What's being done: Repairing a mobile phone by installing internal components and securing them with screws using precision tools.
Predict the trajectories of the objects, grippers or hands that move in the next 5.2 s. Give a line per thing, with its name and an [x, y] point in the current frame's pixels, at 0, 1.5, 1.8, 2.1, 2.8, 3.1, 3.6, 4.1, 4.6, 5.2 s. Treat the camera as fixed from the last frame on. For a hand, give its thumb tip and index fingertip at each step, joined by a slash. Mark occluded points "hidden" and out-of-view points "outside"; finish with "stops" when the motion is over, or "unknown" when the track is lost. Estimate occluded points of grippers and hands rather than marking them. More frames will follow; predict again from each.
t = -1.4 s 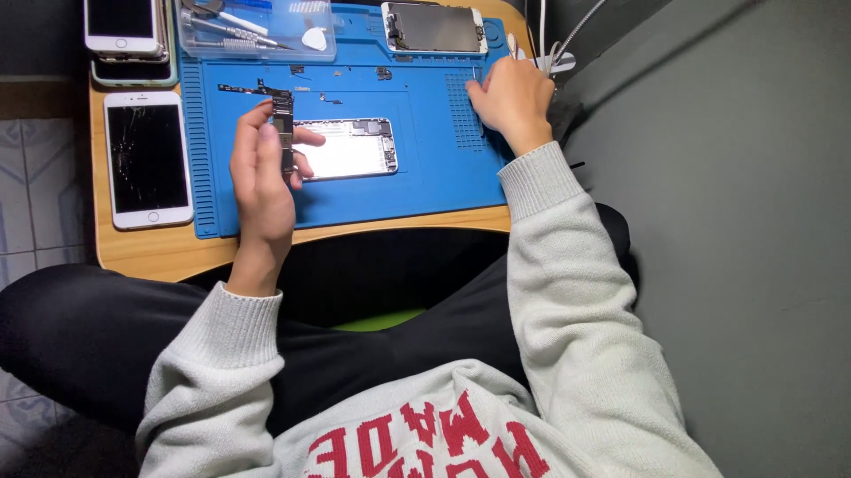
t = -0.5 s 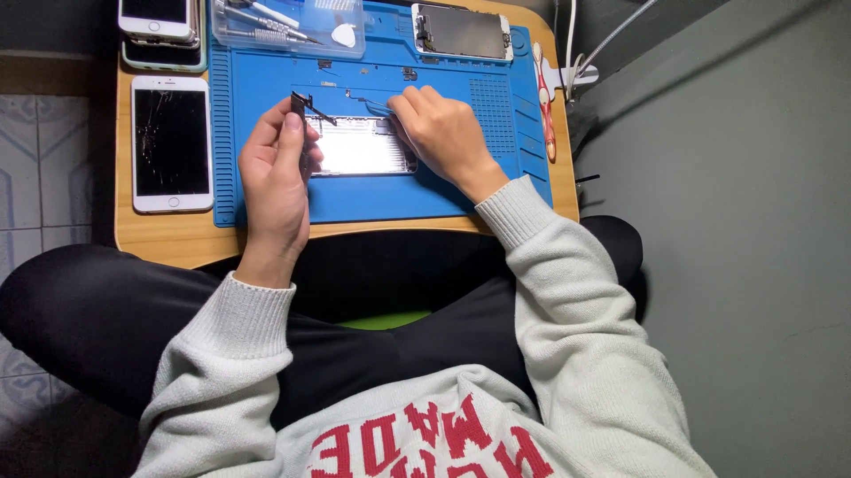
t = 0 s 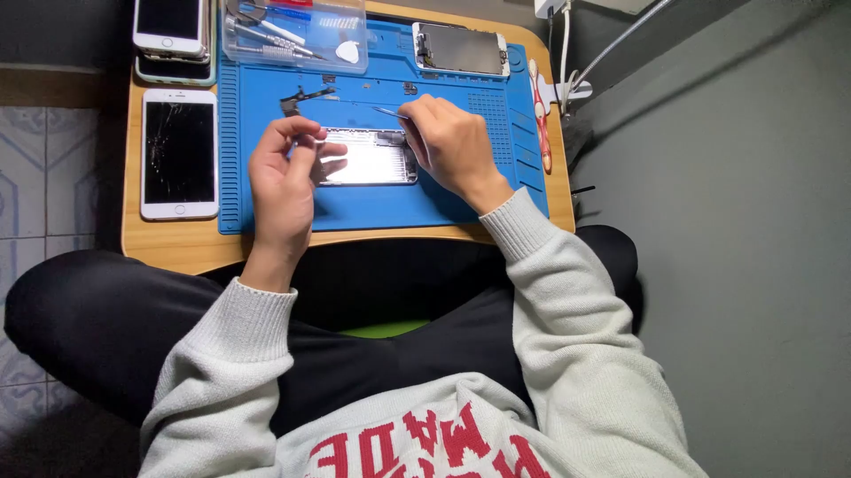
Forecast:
black L-shaped phone logic board: [293, 112] [354, 146] [346, 141] [368, 130] [364, 148] stops
curved metal tweezers: [400, 116] [418, 152] [449, 125] [469, 113] [454, 119] [445, 122] [442, 128] [441, 130] [438, 130] [436, 135]
left hand: [309, 137]/[311, 124] [383, 169]/[381, 164] [358, 146]/[337, 109] [379, 126]/[395, 116] [364, 140]/[385, 127] [377, 144]/[391, 136] [379, 143]/[388, 133] [377, 145]/[388, 135] [373, 146]/[386, 137] [374, 147]/[386, 142]
right hand: [406, 115]/[403, 116] [401, 165]/[396, 161] [416, 140]/[415, 140] [435, 130]/[435, 122] [426, 129]/[427, 132] [415, 134]/[415, 136] [409, 139]/[409, 140] [407, 137]/[408, 140] stops

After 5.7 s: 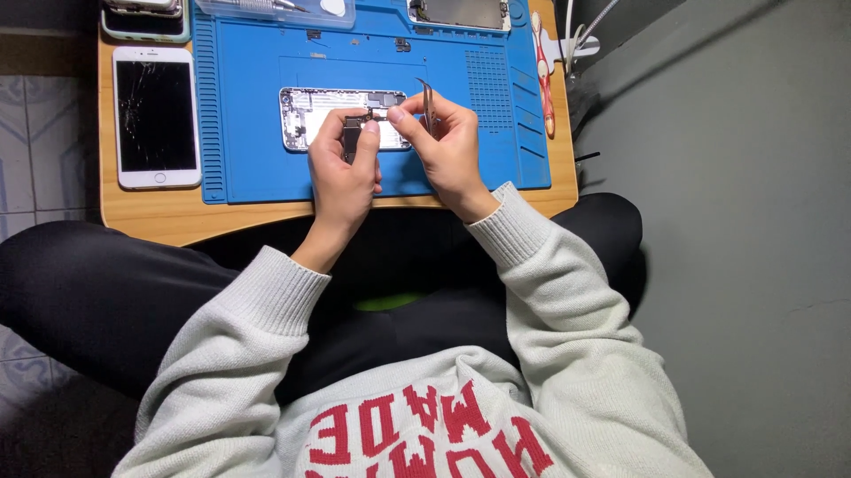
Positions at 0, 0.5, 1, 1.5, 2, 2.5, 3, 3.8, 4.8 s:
curved metal tweezers: [428, 109] [427, 106] [423, 110] [418, 126] [414, 132] [415, 130] [464, 86] [508, 68] [508, 81]
left hand: [372, 122]/[376, 117] [373, 124]/[370, 115] [371, 126]/[371, 122] [372, 127]/[375, 137] [376, 125]/[385, 128] [374, 124]/[385, 132] [371, 122]/[376, 125] [368, 125]/[377, 134] [373, 123]/[383, 136]
right hand: [391, 112]/[395, 117] [391, 115]/[394, 117] [389, 122]/[394, 120] [389, 129]/[382, 114] [395, 130]/[384, 121] [397, 131]/[388, 119] [435, 75]/[437, 43] [508, 62]/[512, 62] [403, 125]/[399, 122]

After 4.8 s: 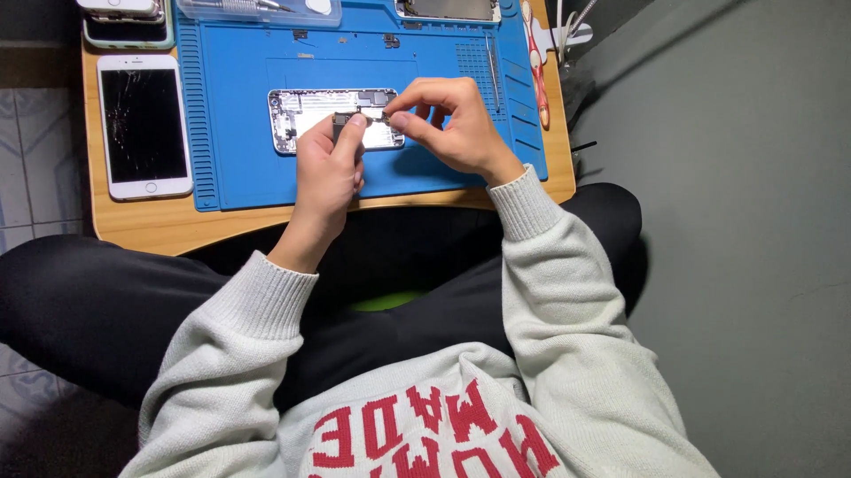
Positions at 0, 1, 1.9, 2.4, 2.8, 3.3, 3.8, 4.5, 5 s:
black L-shaped phone logic board: [340, 127] [348, 131] [377, 127] [391, 134] [377, 155] [382, 123] [383, 118] [420, 97] [404, 117]
left hand: [360, 119]/[371, 133] [369, 124]/[378, 130] [369, 122]/[392, 138] [376, 132]/[393, 133] [374, 128]/[398, 125] [396, 142]/[386, 121] [394, 132]/[388, 116] [358, 360]/[334, 338] [385, 389]/[369, 359]
right hand: [390, 121]/[386, 118] [387, 121]/[393, 123] [387, 117]/[356, 114] [390, 135]/[375, 135] [388, 141]/[384, 139] [403, 97]/[398, 84] [408, 86]/[406, 78] [455, 58]/[436, 61] [454, 76]/[436, 58]

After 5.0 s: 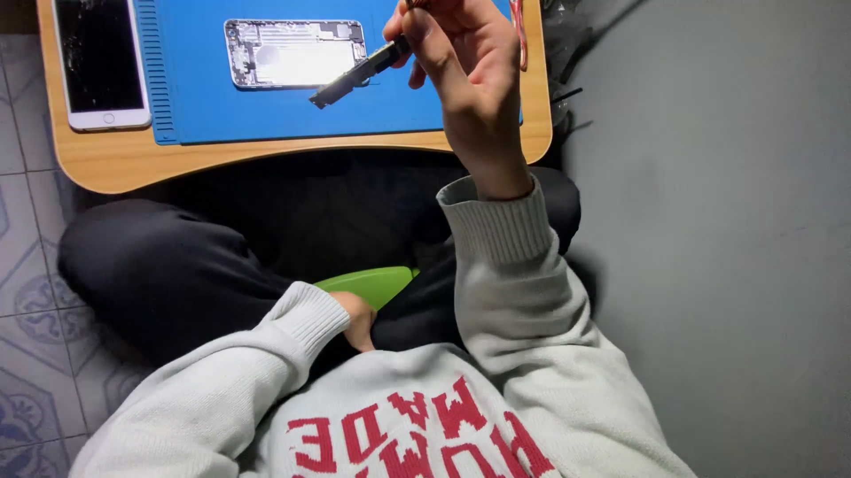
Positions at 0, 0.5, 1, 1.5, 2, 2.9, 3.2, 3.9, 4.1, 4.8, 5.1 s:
black L-shaped phone logic board: [362, 72] [339, 25] [351, 22] [374, 28] [362, 22] [392, 16] [385, 24] [411, 37] [392, 54] [370, 29] [333, 68]
left hand: [375, 366]/[361, 336] [368, 303]/[364, 302] [392, 305]/[390, 310] [380, 303]/[369, 307] [375, 305]/[360, 303] [329, 243]/[333, 244] [230, 96]/[205, 68] [200, 66]/[186, 55] [195, 58]/[187, 50] [186, 39]/[175, 44] [239, 17]/outside
right hand: [416, 21]/outside outside outside outside outside outside outside outside [413, 5]/[411, 6] outside [310, 13]/outside

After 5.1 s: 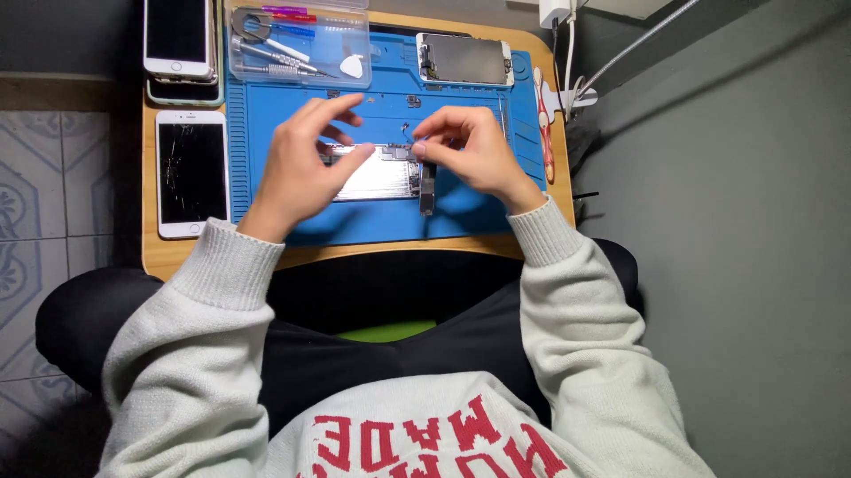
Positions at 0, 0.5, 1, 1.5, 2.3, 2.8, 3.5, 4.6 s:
black L-shaped phone logic board: [428, 183] [424, 186] [457, 152] [437, 157] [435, 151] [436, 143] stops
tiny black flex cable: hidden [402, 142] [394, 123] [391, 126] [380, 117] [372, 111] hidden hidden
left hand: [365, 149]/[359, 103] [381, 161]/[392, 136] [382, 124]/[377, 122] [376, 121]/[377, 120] [366, 107]/[367, 110] [304, 107]/[305, 96] [385, 124]/[370, 116] [377, 122]/[366, 114]
right hand: [416, 142]/[412, 128] [413, 151]/[410, 136] [453, 113]/[453, 100] [428, 116]/[430, 112] [421, 112]/[425, 112] [436, 182]/[433, 115] [436, 188]/[429, 117] [433, 186]/[421, 114]

